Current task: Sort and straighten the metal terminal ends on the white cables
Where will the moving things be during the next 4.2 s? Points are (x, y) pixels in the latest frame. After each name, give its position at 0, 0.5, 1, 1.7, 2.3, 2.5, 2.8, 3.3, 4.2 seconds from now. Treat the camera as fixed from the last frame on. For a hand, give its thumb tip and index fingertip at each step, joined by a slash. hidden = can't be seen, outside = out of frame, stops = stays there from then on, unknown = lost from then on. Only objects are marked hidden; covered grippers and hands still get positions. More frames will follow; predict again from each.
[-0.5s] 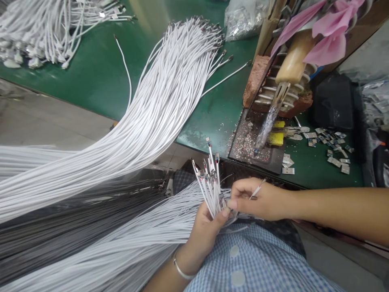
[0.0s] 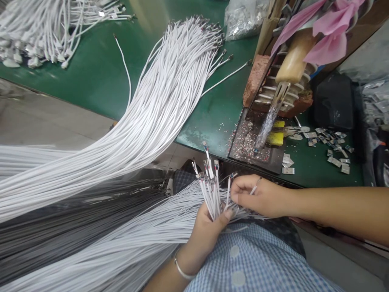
left hand: (230, 212)/(226, 205) (226, 208)/(226, 209) (226, 206)/(226, 202) (225, 206)/(224, 200) stops
right hand: (233, 199)/(236, 203) (236, 207)/(238, 210) (236, 209)/(232, 211) (230, 195)/(233, 196) (240, 192)/(229, 192) (254, 199)/(236, 189) (282, 203)/(262, 188) (271, 186)/(266, 185) (239, 216)/(257, 216)

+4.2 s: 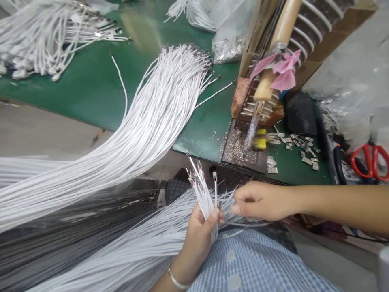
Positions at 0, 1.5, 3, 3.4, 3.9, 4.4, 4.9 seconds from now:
bunch of white cables with metal ends: (205, 197) (212, 202) (207, 198) (219, 205) stops
left hand: (218, 210)/(216, 208) (225, 218)/(228, 218) (217, 210)/(224, 208) (228, 221)/(231, 220) (225, 219)/(227, 215) (227, 221)/(229, 219) (224, 218)/(226, 220)
right hand: (234, 215)/(250, 213) (229, 195)/(233, 201) (226, 198)/(241, 200) (224, 203)/(231, 208) (230, 204)/(239, 205) (230, 208)/(232, 202) (226, 208)/(233, 206)

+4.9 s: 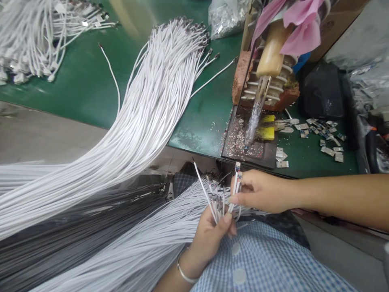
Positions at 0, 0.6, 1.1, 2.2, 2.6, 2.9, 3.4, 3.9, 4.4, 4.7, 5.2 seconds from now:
left hand: (228, 215)/(230, 216) (228, 212)/(228, 212) (225, 209)/(228, 208) (227, 210)/(222, 203) (232, 216)/(223, 206) (232, 216)/(223, 206) (236, 217)/(226, 206) (225, 207)/(221, 203) (226, 210)/(222, 205) (225, 208)/(225, 205) (228, 212)/(230, 212)
right hand: (227, 209)/(236, 205) (228, 204)/(236, 204) (228, 196)/(228, 195) (235, 214)/(241, 215) (243, 206)/(240, 212) (237, 208)/(240, 210) (242, 209)/(242, 212) (240, 206)/(237, 210) (235, 199)/(236, 204) (235, 198)/(237, 204) (233, 201)/(238, 208)

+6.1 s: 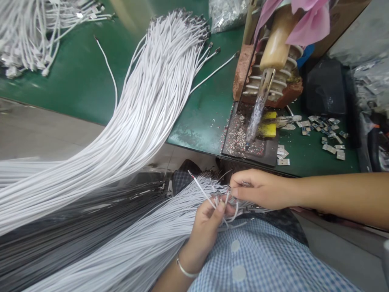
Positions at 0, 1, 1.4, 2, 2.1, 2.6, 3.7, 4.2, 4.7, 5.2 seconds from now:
bunch of white cables with metal ends: (221, 203) (221, 207) (220, 205) (222, 202) (221, 202) (213, 206) (210, 171) (208, 161) (207, 161) (209, 158)
small metal connector plug: hidden hidden hidden hidden hidden hidden (246, 163) (247, 153) stops
left hand: (223, 205)/(229, 201) (227, 207)/(231, 209) (225, 206)/(230, 208) (225, 205)/(234, 207) (225, 205)/(233, 208) (225, 208)/(224, 208) (234, 170)/(230, 175) (234, 161)/(230, 167) (232, 160)/(229, 165) (232, 155)/(229, 162)
right hand: (231, 193)/(238, 201) (234, 200)/(237, 205) (234, 214)/(236, 207) (232, 192)/(236, 197) (232, 192)/(236, 197) (231, 192)/(236, 198) (263, 173)/(259, 175) (257, 161)/(258, 162) stops

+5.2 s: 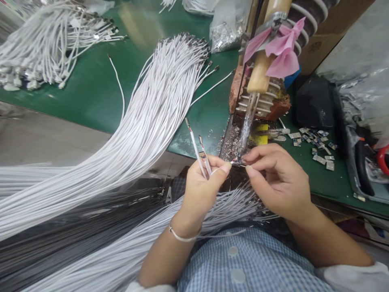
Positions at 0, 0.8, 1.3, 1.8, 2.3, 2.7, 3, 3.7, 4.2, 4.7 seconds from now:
bunch of white cables with metal ends: (206, 167) (204, 167) (202, 181) (202, 181) (202, 184) (209, 191) (207, 194) (205, 181) (208, 166) (207, 162)
small metal connector plug: (239, 162) (241, 161) (283, 165) (283, 164) hidden hidden hidden hidden hidden hidden
left hand: (227, 164)/(224, 171) (226, 164)/(223, 170) (222, 181)/(219, 187) (222, 183)/(218, 187) (223, 185)/(219, 190) (232, 195)/(229, 196) (232, 199)/(229, 202) (228, 184)/(223, 189) (230, 166)/(226, 173) (230, 161)/(226, 166)
right hand: (250, 172)/(251, 173) (255, 176)/(255, 179) (293, 175)/(298, 174) (292, 170)/(287, 165) (291, 164)/(290, 165) (266, 191)/(265, 193) (249, 196)/(242, 197) (254, 189)/(248, 187) (251, 179)/(251, 179) (250, 174)/(250, 174)

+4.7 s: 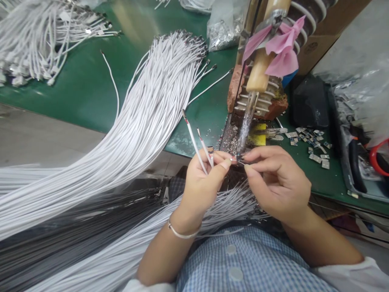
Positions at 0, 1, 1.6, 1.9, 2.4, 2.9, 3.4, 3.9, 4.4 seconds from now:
bunch of white cables with metal ends: (206, 162) (208, 166) (207, 170) (208, 178) (218, 200) (217, 211) (221, 212) (226, 224) (234, 229)
left hand: (229, 161)/(225, 166) (231, 166)/(227, 174) (230, 171)/(225, 177) (230, 179)/(225, 184) (226, 200)/(233, 205) (230, 213)/(232, 234) (229, 217)/(243, 229) (237, 229)/(249, 237) (249, 231)/(261, 249)
right hand: (249, 173)/(249, 174) (247, 172)/(248, 173) (245, 178)/(245, 180) (246, 187)/(246, 191) (266, 222)/(267, 231) (235, 209)/(239, 212) (239, 211)/(245, 218) (240, 207)/(248, 215) (237, 221)/(240, 218)

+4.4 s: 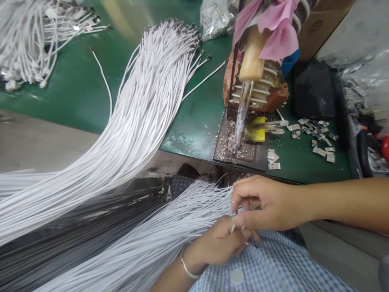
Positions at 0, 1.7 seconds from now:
left hand: (250, 229)/(262, 246) (107, 196)/(65, 181)

